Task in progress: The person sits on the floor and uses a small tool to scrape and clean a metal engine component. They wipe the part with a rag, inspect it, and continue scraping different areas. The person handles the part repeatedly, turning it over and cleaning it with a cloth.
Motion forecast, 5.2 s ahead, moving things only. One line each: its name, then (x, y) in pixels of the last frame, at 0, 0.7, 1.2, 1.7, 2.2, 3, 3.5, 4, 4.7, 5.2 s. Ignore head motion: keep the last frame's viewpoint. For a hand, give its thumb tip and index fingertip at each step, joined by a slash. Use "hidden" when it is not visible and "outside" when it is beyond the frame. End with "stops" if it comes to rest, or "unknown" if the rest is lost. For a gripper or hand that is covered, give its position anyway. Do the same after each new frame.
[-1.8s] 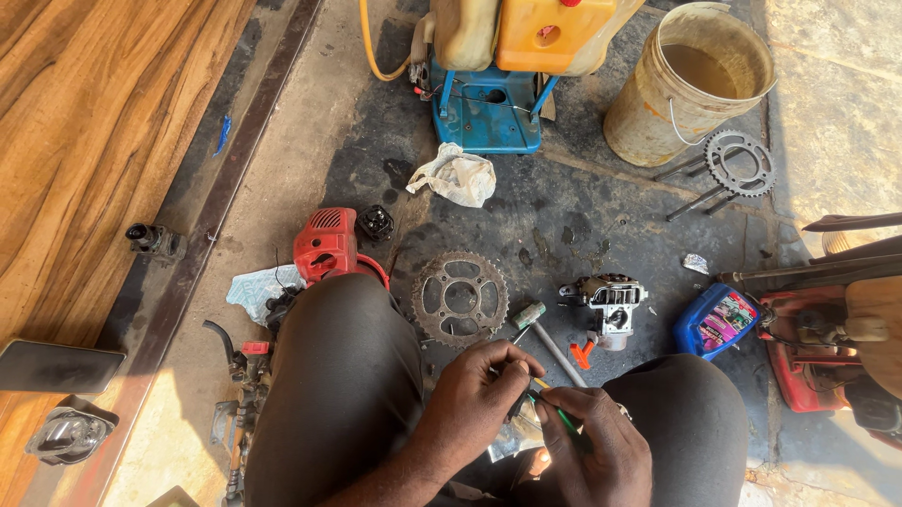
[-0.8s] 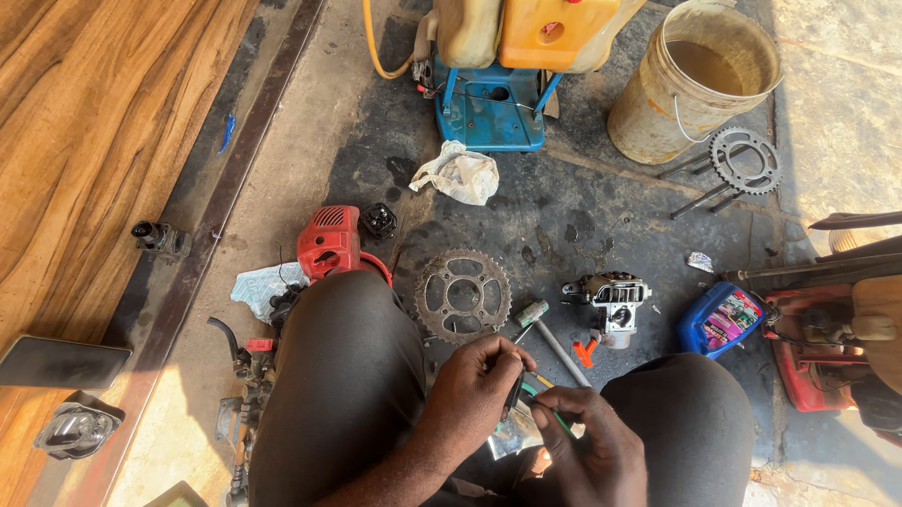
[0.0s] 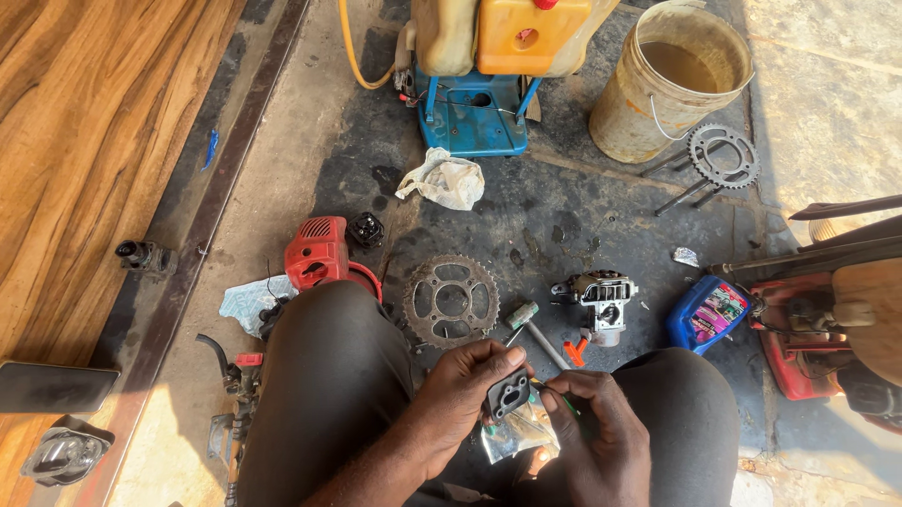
small black engine intake flange: (507, 393) (497, 378) (496, 377) (497, 377) (497, 378) (492, 365) (537, 420) (360, 307) (465, 317) hidden
small green-handled scraping tool: (560, 399) (534, 400) (530, 398) (536, 398) (530, 399) hidden hidden hidden hidden hidden
dirty brown rag: hidden hidden hidden hidden hidden hidden hidden (660, 443) (841, 392) (479, 307)
left hand: (517, 353)/(523, 378) (533, 365)/(518, 370) (533, 367)/(516, 372) (535, 367)/(518, 368) (533, 369)/(516, 370) (480, 329)/(521, 336) (524, 419)/(555, 399) (357, 287)/(369, 284) (455, 290)/(483, 310) (468, 294)/(492, 309)
right hand: (548, 403)/(557, 391) (543, 405)/(549, 396) (537, 412)/(544, 403) (544, 414)/(545, 405) (535, 421)/(541, 415) (651, 393)/(660, 393) (532, 450)/(544, 440) (615, 445)/(647, 436) (816, 399)/(813, 373) (480, 331)/(498, 292)

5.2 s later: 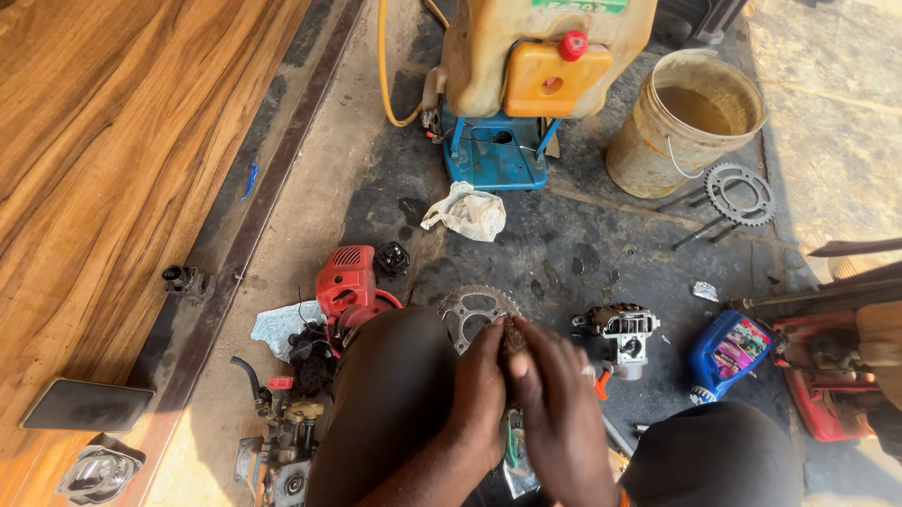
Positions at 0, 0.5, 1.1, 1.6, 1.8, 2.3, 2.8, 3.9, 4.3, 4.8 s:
small black engine intake flange: hidden hidden hidden hidden (513, 365) (518, 352) (523, 339) (511, 361) (508, 368) hidden
dirty brown rag: (513, 339) (527, 346) (533, 350) (535, 360) (518, 424) (527, 374) (529, 387) (513, 373) (536, 365) (495, 356)
left hand: (498, 326)/(521, 341) (506, 335)/(524, 340) (509, 353)/(526, 356) (511, 343)/(527, 359) (493, 328)/(508, 342) (517, 340)/(549, 356) (502, 324)/(530, 332) (496, 333)/(518, 346) (501, 335)/(524, 342) (480, 343)/(510, 353)
right hand: (514, 362)/(531, 325) (534, 335)/(540, 336) (543, 353)/(548, 351) (547, 380)/(550, 378) (538, 426)/(533, 413) (539, 375)/(549, 362) (535, 406)/(539, 389) (520, 403)/(524, 389) (549, 375)/(539, 352) (507, 416)/(501, 362)

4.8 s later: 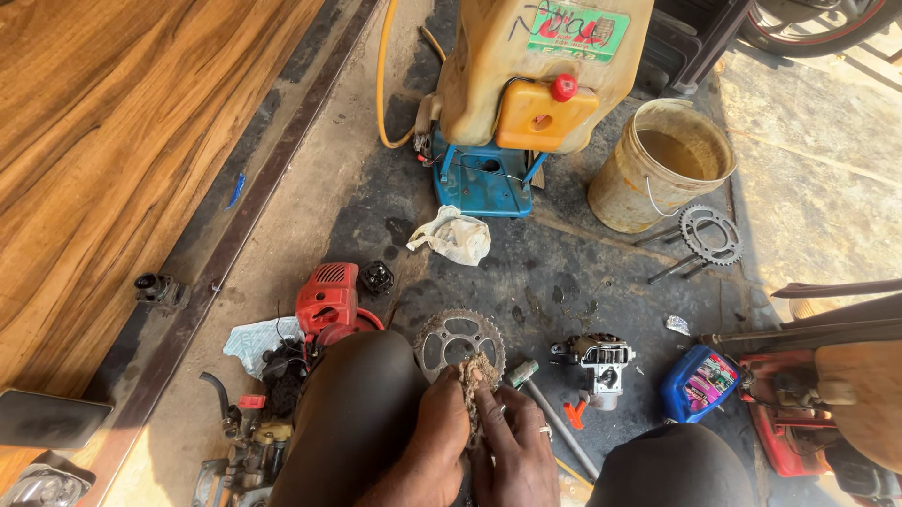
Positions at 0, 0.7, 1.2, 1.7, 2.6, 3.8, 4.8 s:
dirty brown rag: (476, 383) (483, 384) (495, 393) (547, 398) (565, 383) (551, 420) (555, 418)
left hand: (462, 369)/(491, 380) (470, 370)/(500, 382) (481, 366)/(509, 382) (494, 359)/(517, 374) (500, 367)/(510, 394) (514, 374)/(509, 389) (514, 380)/(510, 394)
right hand: (486, 444)/(483, 389) (492, 435)/(484, 398) (498, 435)/(495, 412) (543, 409)/(544, 376) (562, 396)/(558, 358) (529, 400)/(530, 399) (533, 395)/(538, 393)

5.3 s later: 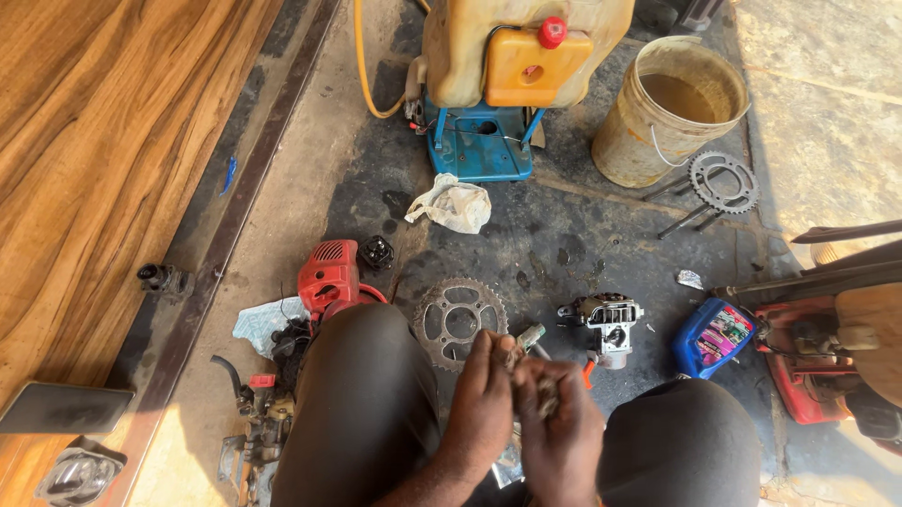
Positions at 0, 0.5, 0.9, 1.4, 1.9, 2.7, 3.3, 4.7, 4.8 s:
dirty brown rag: (540, 390) (558, 389) (525, 399) (527, 394) (517, 403) (519, 415) (519, 397) (522, 410) (519, 421)
left hand: (502, 341)/(517, 356) (470, 301)/(500, 338) (480, 328)/(491, 349) (480, 336)/(489, 355) (471, 325)/(480, 346) (485, 332)/(506, 362) (490, 341)/(513, 370) (487, 325)/(510, 356) (477, 314)/(503, 345)
right hand: (520, 382)/(532, 375) (567, 374)/(557, 364) (508, 393)/(508, 387) (512, 384)/(513, 384) (501, 384)/(503, 384) (493, 415)/(500, 400) (495, 395)/(502, 384) (510, 418)/(516, 401) (518, 414)/(521, 395)

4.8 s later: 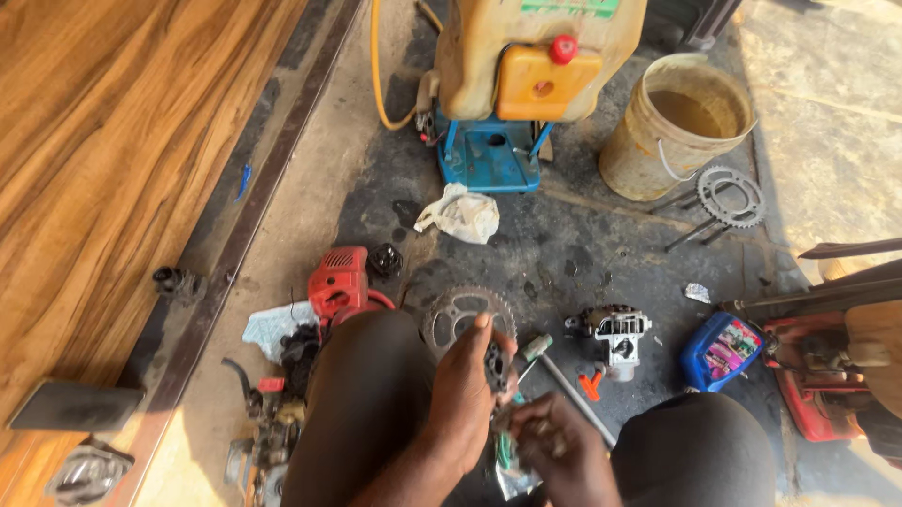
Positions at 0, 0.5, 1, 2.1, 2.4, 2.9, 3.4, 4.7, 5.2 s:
small black engine intake flange: (496, 368) (537, 374) (603, 363) hidden hidden hidden hidden hidden hidden
dirty brown rag: (527, 430) (544, 422) (608, 401) (519, 390) (527, 389) (534, 395) (542, 410) (527, 402) (523, 410)
left hand: (487, 321)/(513, 353) (520, 342)/(545, 356) (578, 419)/(572, 401) (474, 329)/(537, 377) (471, 326)/(548, 367) (476, 330)/(532, 364) (478, 331)/(504, 359) (484, 334)/(525, 361) (472, 330)/(532, 376)
right hand: (526, 423)/(529, 404) (549, 394)/(527, 375) (591, 370)/(588, 362) (511, 431)/(519, 384) (521, 397)/(540, 388) (527, 427)/(535, 383) (525, 423)/(529, 386) (525, 416)/(539, 379) (535, 451)/(520, 423)

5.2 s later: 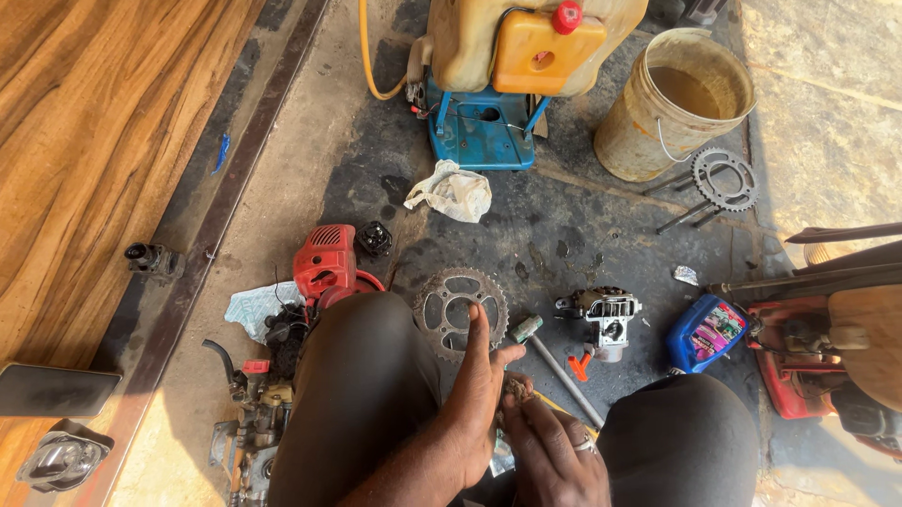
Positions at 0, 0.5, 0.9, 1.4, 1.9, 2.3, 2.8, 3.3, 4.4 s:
small black engine intake flange: hidden hidden (496, 371) (500, 360) (494, 365) (446, 206) (425, 257) hidden (502, 394)
dirty brown rag: (516, 393) (540, 390) (559, 387) (583, 384) (598, 380) (610, 376) (599, 383) (598, 384) (705, 440)
left hand: (467, 314)/(524, 359) (487, 317)/(500, 336) (482, 301)/(524, 332) (499, 322)/(519, 323) (496, 338)/(509, 333) (469, 213)/(440, 186) (457, 282)/(448, 239) (465, 254)/(444, 214) (509, 351)/(514, 367)
right hand: (526, 434)/(513, 406) (515, 418)/(507, 363) (509, 439)/(517, 425) (593, 380)/(582, 358) (526, 408)/(515, 382) (623, 368)/(611, 360) (611, 376)/(596, 366) (610, 377)/(594, 374) (714, 383)/(711, 390)

